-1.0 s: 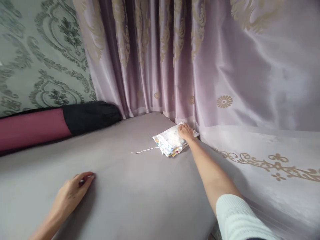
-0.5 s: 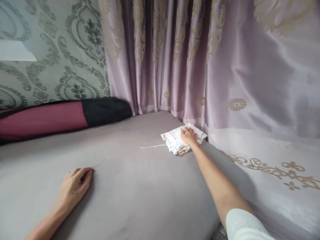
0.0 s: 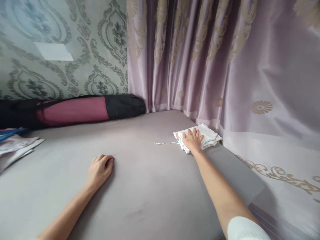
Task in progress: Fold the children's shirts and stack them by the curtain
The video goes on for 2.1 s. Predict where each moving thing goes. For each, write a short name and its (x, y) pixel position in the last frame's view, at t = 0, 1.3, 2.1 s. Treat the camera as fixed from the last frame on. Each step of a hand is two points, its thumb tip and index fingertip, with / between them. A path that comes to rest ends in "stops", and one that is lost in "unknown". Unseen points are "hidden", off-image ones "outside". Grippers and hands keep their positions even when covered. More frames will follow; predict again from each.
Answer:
left hand: (112, 159)/(114, 159) (111, 159)/(115, 161) (94, 157)/(100, 155)
right hand: (185, 133)/(189, 131) (160, 130)/(162, 123) (125, 156)/(126, 150)

